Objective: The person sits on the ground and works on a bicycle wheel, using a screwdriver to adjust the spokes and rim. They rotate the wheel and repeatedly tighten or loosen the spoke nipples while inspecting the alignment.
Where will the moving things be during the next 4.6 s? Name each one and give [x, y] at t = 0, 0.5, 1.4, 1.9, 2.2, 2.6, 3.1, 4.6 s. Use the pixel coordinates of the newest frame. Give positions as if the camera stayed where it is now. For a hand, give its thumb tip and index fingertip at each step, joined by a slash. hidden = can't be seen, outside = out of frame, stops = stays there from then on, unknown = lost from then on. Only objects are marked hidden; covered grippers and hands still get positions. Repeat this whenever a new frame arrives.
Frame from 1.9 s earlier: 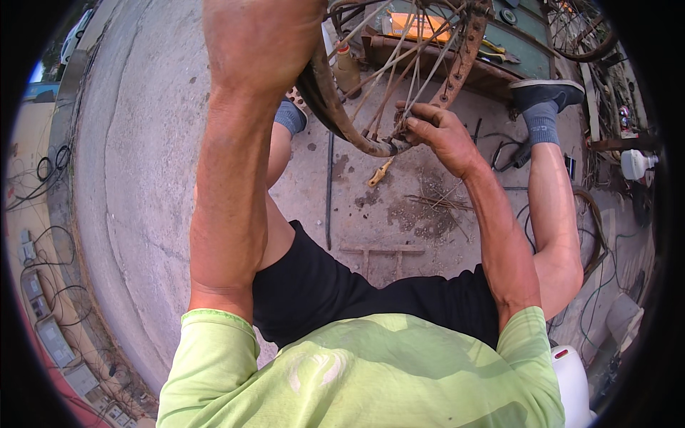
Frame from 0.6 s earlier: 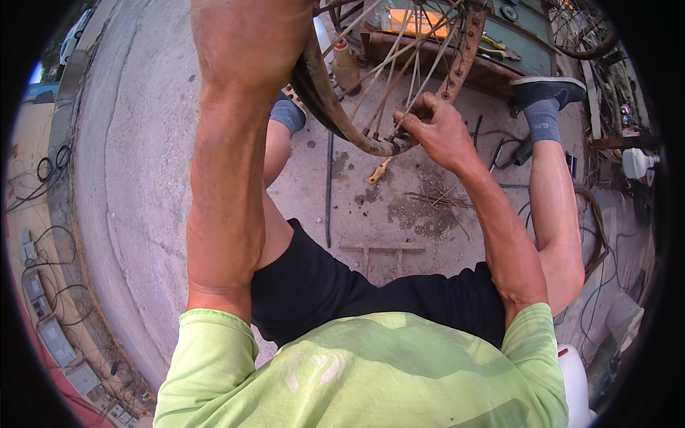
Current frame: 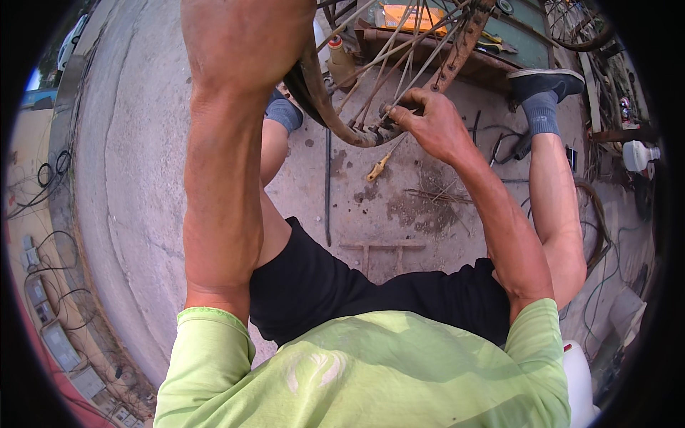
rusty spoked wheel: [392, 30] [412, 66] [422, 35] [428, 35] [421, 34] [434, 32] [421, 31] outside
small round metal spoke wrench: [390, 117] [393, 118] [400, 121] [402, 119] [402, 122] [406, 113] [409, 115] [404, 120]
right hand: [388, 110]/[402, 106] [389, 108]/[410, 109] [397, 111]/[396, 110] [391, 104]/[400, 110] [403, 122]/[394, 113] [386, 115]/[399, 102] [390, 120]/[414, 122] [392, 127]/[397, 121]

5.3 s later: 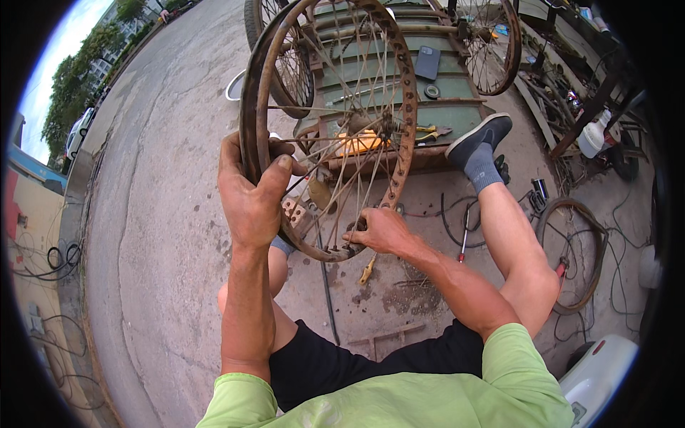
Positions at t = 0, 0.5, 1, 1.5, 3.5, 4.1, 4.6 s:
rusty spoked wheel: [332, 124] [337, 121] [331, 120] [322, 148] [322, 169] [309, 179] [318, 175]
left hand: [284, 157]/[266, 137] [291, 159]/[272, 136] [286, 158]/[267, 136] [287, 154]/[270, 132] [297, 151]/[274, 122] [292, 167]/[280, 134] [300, 154]/[282, 129]
right hand: [350, 239]/[362, 226] [353, 238]/[362, 228] [351, 241]/[350, 229] [356, 239]/[351, 224] [354, 226]/[364, 231] [368, 223]/[370, 227] [356, 231]/[360, 224]

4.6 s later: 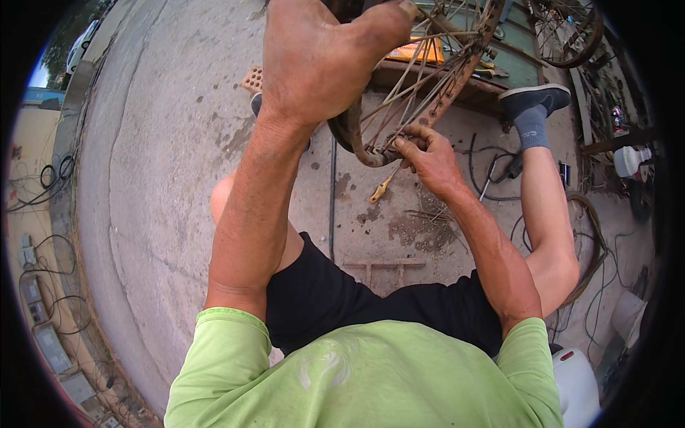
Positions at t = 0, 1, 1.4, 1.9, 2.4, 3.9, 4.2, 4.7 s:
rusty spoked wheel: [417, 43] [405, 46] [409, 45] [410, 47] [417, 44] [417, 64] [424, 54] [440, 48]
small round metal spoke wrench: [400, 144] [391, 138] [387, 136] [388, 137] [388, 136] [395, 142] [398, 141] [395, 147]
left hand: [413, 2]/outside outside outside outside outside [424, 24]/outside [412, 10]/outside [420, 23]/outside
right hand: [396, 141]/[398, 135] [398, 146]/[388, 126] [392, 139]/[388, 123] [397, 143]/[386, 125] [394, 141]/[386, 122] [396, 141]/[393, 144] [389, 133]/[397, 143] [392, 140]/[400, 152]

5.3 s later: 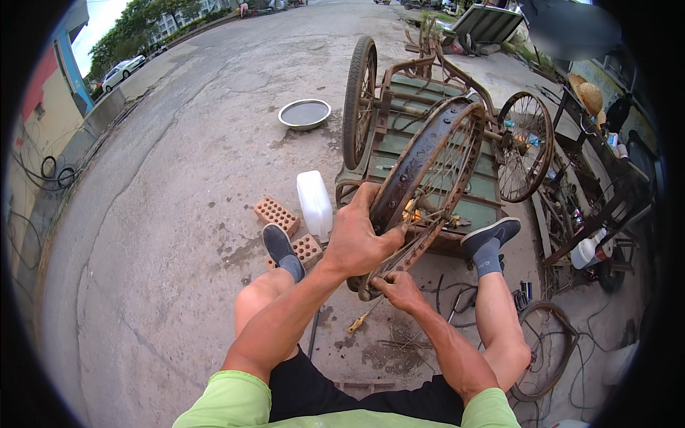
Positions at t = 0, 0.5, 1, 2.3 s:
rusty spoked wheel: [426, 193] [426, 196] [420, 194] [408, 221]

